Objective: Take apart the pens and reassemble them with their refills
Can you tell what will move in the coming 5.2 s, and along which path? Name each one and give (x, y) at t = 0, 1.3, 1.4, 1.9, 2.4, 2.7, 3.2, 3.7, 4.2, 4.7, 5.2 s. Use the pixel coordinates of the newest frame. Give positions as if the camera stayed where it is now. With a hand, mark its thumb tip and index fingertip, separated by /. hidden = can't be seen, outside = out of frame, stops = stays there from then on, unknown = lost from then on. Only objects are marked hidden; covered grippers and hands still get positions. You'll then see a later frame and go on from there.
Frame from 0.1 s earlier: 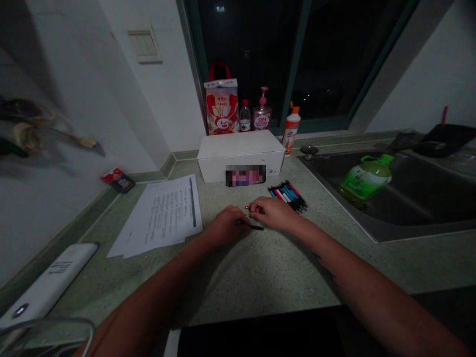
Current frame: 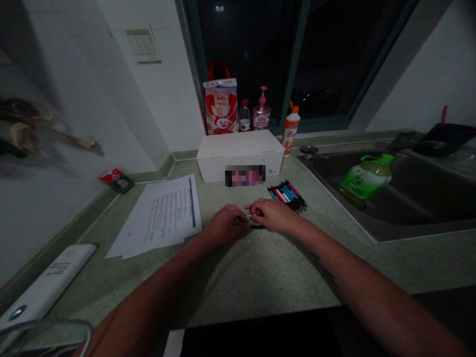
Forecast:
red pen barrel: (249, 207) (248, 208) (252, 206) (251, 209) (251, 210) (250, 209) (248, 208) (256, 198) (261, 191) (254, 200) (257, 192)
thin white pen refill: (250, 215) (250, 215) (250, 215) (250, 215) (250, 215) (250, 215) (248, 213) (246, 212) (239, 195) (240, 201) (248, 190)
left hand: (246, 225)/(248, 224) (244, 214)/(247, 212) (248, 213)/(252, 209) (246, 213)/(249, 214) (245, 213)/(248, 213) (239, 208)/(242, 205) (241, 206)/(242, 203) (240, 212)/(240, 211) (226, 198)/(229, 199) (231, 201)/(232, 203) (254, 229)/(256, 225)
right hand: (254, 217)/(254, 217) (255, 205)/(255, 207) (258, 201)/(256, 201) (256, 208)/(255, 208) (257, 209)/(257, 210) (255, 209)/(256, 209) (252, 210)/(250, 208) (254, 201)/(252, 199) (262, 194)/(255, 189) (257, 202)/(246, 198) (261, 195)/(250, 189)

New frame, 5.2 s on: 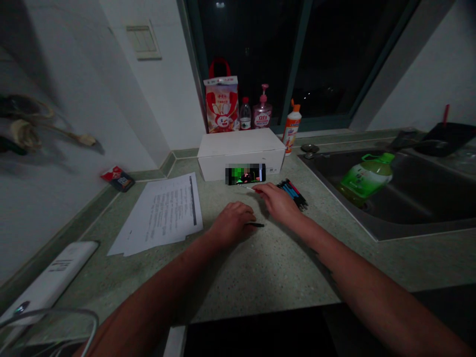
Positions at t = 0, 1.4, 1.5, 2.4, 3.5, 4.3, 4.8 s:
red pen barrel: (258, 191) (253, 202) (253, 201) (252, 204) (251, 205) stops
black pen grip section: (255, 224) (236, 203) (236, 203) (237, 205) (235, 206) stops
thin white pen refill: (250, 189) (245, 203) (245, 203) hidden hidden hidden hidden
left hand: (254, 228)/(256, 224) (236, 203)/(239, 203) (236, 203)/(239, 202) (238, 203)/(238, 202) (240, 209)/(239, 204) stops
right hand: (262, 194)/(251, 189) (253, 201)/(250, 201) (252, 202)/(249, 203) (252, 204)/(247, 206) (249, 207)/(245, 209) (251, 207)/(251, 195) (253, 201)/(251, 201)

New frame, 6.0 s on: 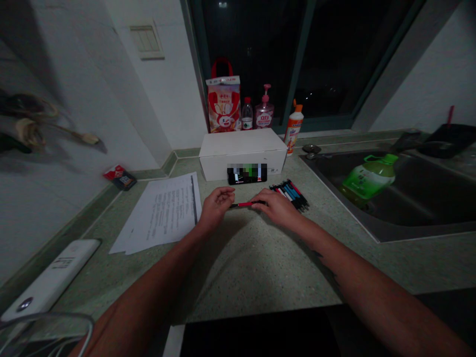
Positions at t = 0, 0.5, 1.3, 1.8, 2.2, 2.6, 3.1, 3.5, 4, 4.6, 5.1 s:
black pen grip section: (233, 206) (227, 194) (227, 193) (225, 191) (225, 190) (228, 193) (233, 198) (235, 198) (234, 199) (228, 193) (235, 200)
left hand: (235, 197)/(233, 191) (230, 190)/(229, 187) (235, 196)/(232, 194) (228, 189)/(226, 189) (231, 191)/(228, 188) (235, 195)/(232, 192) (240, 199)/(238, 198) (241, 201)/(240, 199) (241, 203)/(237, 200) (236, 195)/(232, 193) (241, 203)/(241, 200)

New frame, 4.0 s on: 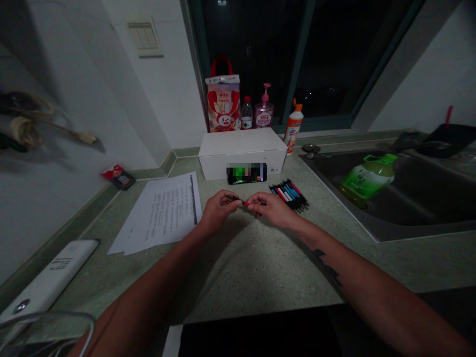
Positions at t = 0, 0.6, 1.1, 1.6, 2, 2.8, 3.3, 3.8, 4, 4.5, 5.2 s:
red pen barrel: (253, 204) (254, 201) (253, 204) (253, 205) (257, 210) (253, 198) (268, 183) (260, 190) (257, 201) (261, 192) (260, 191)
black pen grip section: (234, 199) (228, 193) (235, 200) (234, 201) (235, 203) (223, 196) (213, 191) stops
thin white pen refill: hidden (241, 199) hidden hidden hidden (238, 197) (231, 191) stops
left hand: (242, 203)/(237, 200) (237, 195)/(232, 193) (242, 203)/(241, 200) (242, 203)/(241, 201) (247, 208)/(243, 204) (235, 195)/(230, 194) (224, 188)/(218, 187) stops
right hand: (246, 208)/(247, 207) (248, 205)/(246, 203) (248, 202)/(245, 206) (247, 203)/(245, 205) (248, 205)/(248, 208) (251, 199)/(249, 199) (265, 182)/(262, 184) (259, 187)/(259, 188) (253, 201)/(257, 203) (258, 190)/(258, 194) (259, 188)/(257, 189)

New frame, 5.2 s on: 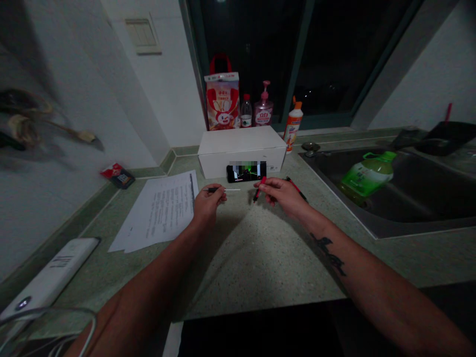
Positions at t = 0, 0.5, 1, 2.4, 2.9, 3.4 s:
red pen barrel: (260, 188) (258, 195) (254, 200) stops
black pen grip section: (213, 190) (218, 191) (231, 197) stops
thin white pen refill: (232, 190) (236, 192) (243, 199) hidden hidden hidden
left hand: (225, 187)/(219, 187) (229, 189)/(223, 188) (241, 198)/(237, 197) (239, 198)/(235, 192) (239, 199)/(237, 196) (237, 197)/(235, 196)
right hand: (258, 185)/(257, 187) (252, 199)/(250, 196) (248, 204)/(246, 202) stops

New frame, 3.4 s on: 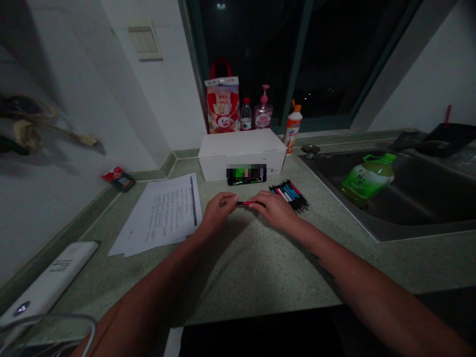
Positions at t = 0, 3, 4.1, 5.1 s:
red pen barrel: (252, 203) (244, 203) (249, 208) (264, 202)
black pen grip section: (232, 203) (261, 202) (266, 214) (262, 223)
left hand: (238, 199)/(236, 199) (240, 205)/(242, 203) (243, 210)/(246, 207) (249, 217)/(252, 211)
right hand: (249, 205)/(246, 205) (283, 230)/(268, 224) (254, 204)/(257, 213) (259, 191)/(256, 177)

